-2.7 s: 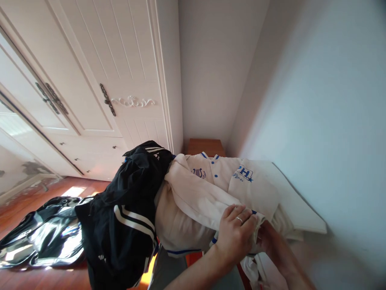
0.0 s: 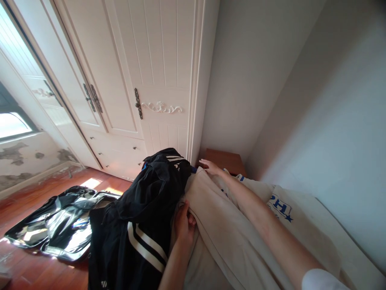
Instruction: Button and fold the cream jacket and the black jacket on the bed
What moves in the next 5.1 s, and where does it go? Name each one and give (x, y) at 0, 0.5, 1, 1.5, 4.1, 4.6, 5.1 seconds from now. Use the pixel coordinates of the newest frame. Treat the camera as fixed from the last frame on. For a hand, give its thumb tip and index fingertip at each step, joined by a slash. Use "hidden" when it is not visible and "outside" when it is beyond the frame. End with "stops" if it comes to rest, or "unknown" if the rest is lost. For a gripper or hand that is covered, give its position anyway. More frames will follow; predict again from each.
cream jacket with blue trim: (234, 240) (233, 234) (235, 233) (233, 226) (240, 241) (249, 244) (252, 260)
left hand: (190, 200)/(186, 210) (186, 204)/(183, 206) (187, 205)/(184, 208) (183, 209)/(181, 212) (178, 207)/(177, 198) (192, 226)/(178, 213) (198, 215)/(198, 207)

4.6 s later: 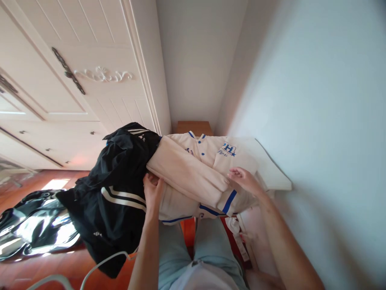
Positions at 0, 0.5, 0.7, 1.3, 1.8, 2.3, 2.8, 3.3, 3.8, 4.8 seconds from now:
cream jacket with blue trim: (206, 177) (204, 183) (202, 183) (206, 183) (203, 179) (203, 179) (204, 179) (212, 180) (213, 176) (214, 175)
left hand: (163, 179)/(149, 174) (164, 169)/(164, 165) (166, 167)/(164, 168) (167, 156)/(165, 154) (171, 143)/(165, 140) unknown
right hand: (226, 175)/(228, 172) (230, 197)/(232, 195) (234, 192)/(232, 189) (223, 216)/(222, 212) (218, 223)/(217, 220) (260, 170)/(263, 168) (244, 149)/(247, 150) (251, 147)/(253, 148) (242, 143)/(242, 140) (219, 172)/(219, 172)

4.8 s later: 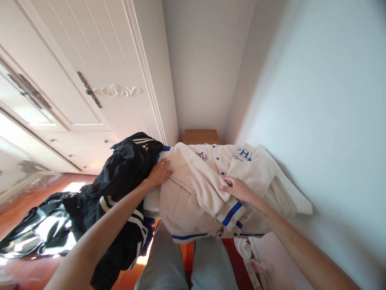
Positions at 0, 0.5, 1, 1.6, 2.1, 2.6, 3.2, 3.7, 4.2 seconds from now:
left hand: (172, 170)/(170, 163) (181, 175)/(177, 183) (181, 185)/(181, 189) unknown
right hand: (220, 187)/(221, 186) (216, 184)/(222, 185) (229, 182)/(234, 184) (233, 201)/(232, 193) (237, 209)/(236, 199) (237, 217)/(244, 218) (193, 172)/(189, 167) (170, 154)/(171, 149) (170, 154)/(171, 148)

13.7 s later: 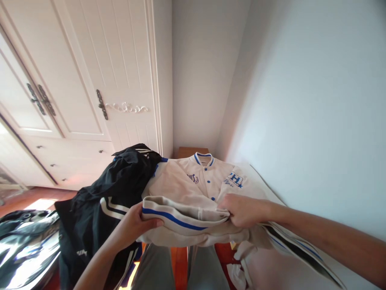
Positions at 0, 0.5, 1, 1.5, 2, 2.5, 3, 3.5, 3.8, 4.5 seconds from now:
cream jacket with blue trim: (206, 205) (212, 167) (202, 184) (202, 183) (202, 194) (204, 198) (206, 191) (205, 195) stops
left hand: (161, 220)/(158, 198) (173, 144)/(169, 146) (176, 158)/(173, 162) (176, 162)/(171, 162) (165, 178)/(164, 180) (177, 167)/(174, 170) (168, 176)/(169, 178) (174, 158)/(172, 160) (174, 164)/(172, 165) (172, 162)/(170, 167)
right hand: (235, 220)/(233, 219) (219, 147)/(212, 151) unknown

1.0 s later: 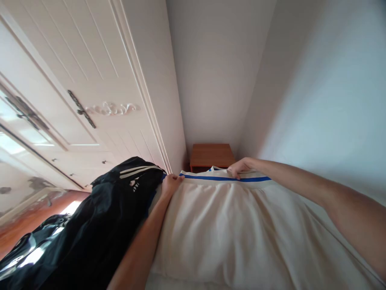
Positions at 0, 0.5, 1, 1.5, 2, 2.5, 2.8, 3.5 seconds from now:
cream jacket with blue trim: (226, 227) (226, 232) (228, 277) outside outside outside (236, 278) (232, 256)
left hand: (183, 177)/(180, 183) (181, 190)/(176, 185) (161, 227)/(161, 227) (177, 217)/(175, 212) (141, 286)/(146, 283) (170, 201)/(170, 197) (176, 197)/(175, 198) (175, 189)/(175, 194)

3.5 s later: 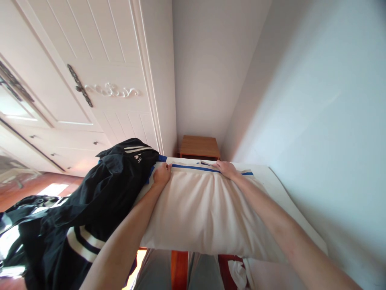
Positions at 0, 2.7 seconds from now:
right hand: (214, 164)/(217, 168) (251, 170)/(253, 173)

